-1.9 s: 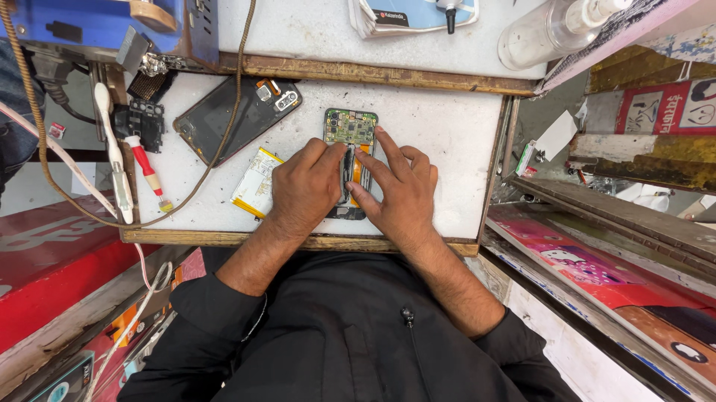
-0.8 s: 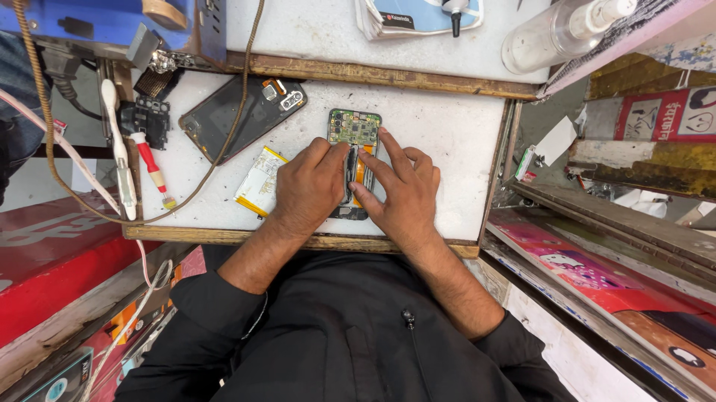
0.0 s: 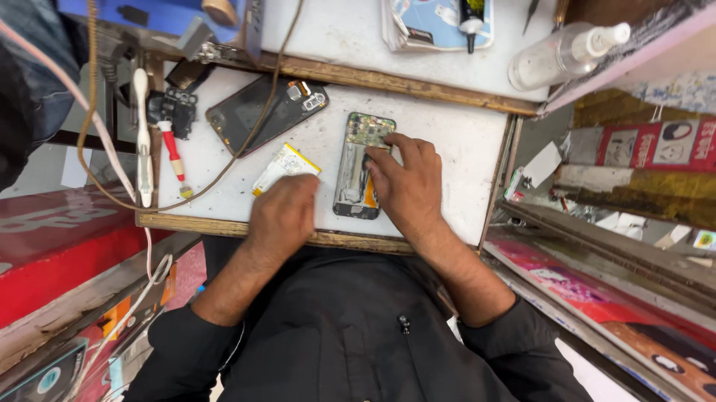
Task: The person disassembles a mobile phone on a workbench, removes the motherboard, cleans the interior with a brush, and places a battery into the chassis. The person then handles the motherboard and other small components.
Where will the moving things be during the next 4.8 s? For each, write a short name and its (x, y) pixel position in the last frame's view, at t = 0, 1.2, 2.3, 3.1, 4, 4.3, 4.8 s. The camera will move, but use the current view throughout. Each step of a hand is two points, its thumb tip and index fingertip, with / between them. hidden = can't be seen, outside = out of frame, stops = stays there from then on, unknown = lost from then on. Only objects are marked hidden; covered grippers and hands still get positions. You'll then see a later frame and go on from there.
white battery with yellow edges: (284, 175) (261, 171) stops
left hand: (309, 191)/(313, 183) (345, 214)/(352, 198) (321, 184)/(338, 165) (336, 170)/(335, 158) (351, 150)/(353, 140) (353, 152)/(355, 142) (353, 150)/(355, 146)
right hand: (371, 168)/(370, 149) (370, 164)/(368, 147) (370, 164)/(368, 153) (371, 166)/(375, 157) (371, 167)/(370, 153) (370, 170)/(369, 150) (362, 190)/(363, 155)

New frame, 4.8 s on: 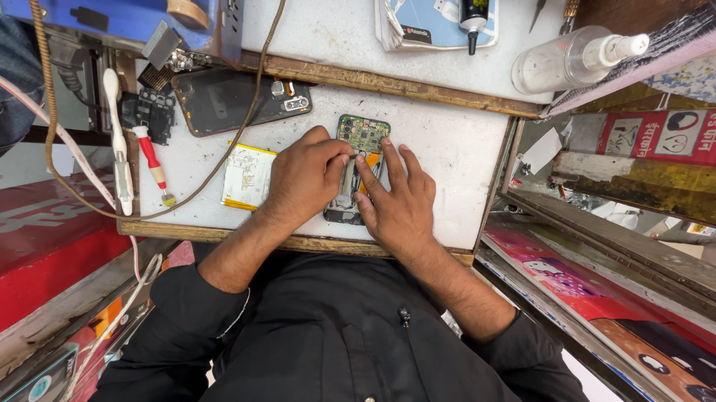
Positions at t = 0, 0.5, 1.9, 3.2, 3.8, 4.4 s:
left hand: (347, 157)/(349, 152) (342, 159)/(346, 153) (341, 190)/(346, 177) (338, 197)/(350, 183) stops
right hand: (356, 196)/(357, 161) (358, 202)/(357, 164) (357, 225)/(360, 199) (359, 222)/(364, 202) (357, 223)/(377, 190) (357, 223)/(378, 187)

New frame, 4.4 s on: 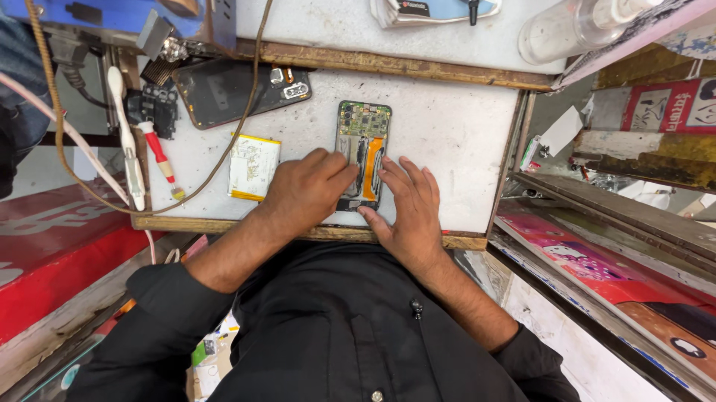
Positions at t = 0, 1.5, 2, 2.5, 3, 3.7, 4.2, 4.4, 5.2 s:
left hand: (339, 186)/(351, 171) (348, 172)/(355, 155) (349, 170)/(354, 155) (348, 167)/(354, 156) (346, 166)/(352, 154) (347, 168)/(352, 154) (346, 169)/(349, 155) (347, 166)/(351, 155) (353, 162)/(358, 146)
right hand: (362, 210)/(381, 172) (363, 210)/(370, 180) stops

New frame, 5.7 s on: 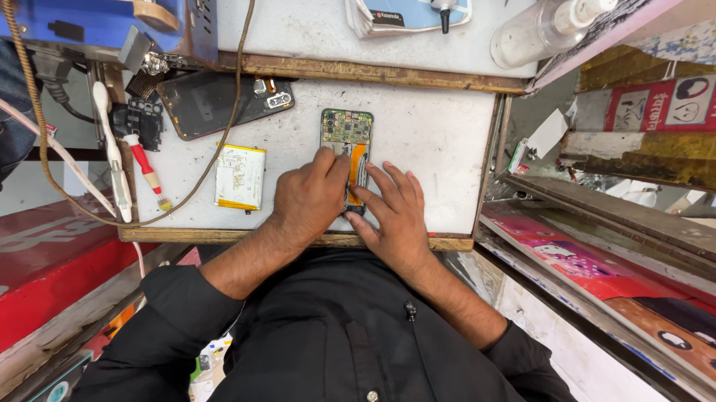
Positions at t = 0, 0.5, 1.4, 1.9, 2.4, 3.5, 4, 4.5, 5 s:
left hand: (339, 170)/(341, 155) (336, 170)/(340, 159) (325, 167)/(328, 155) (247, 184)/(239, 178) (273, 182)/(271, 172) (321, 169)/(327, 145) (337, 172)/(344, 157) (337, 164)/(340, 151) (338, 164)/(341, 152)
right hand: (351, 218)/(356, 188) (351, 217)/(356, 188) (347, 217)/(356, 178) (333, 205)/(344, 156) (339, 197)/(342, 156) (362, 185)/(363, 157) (360, 184)/(359, 159) stops

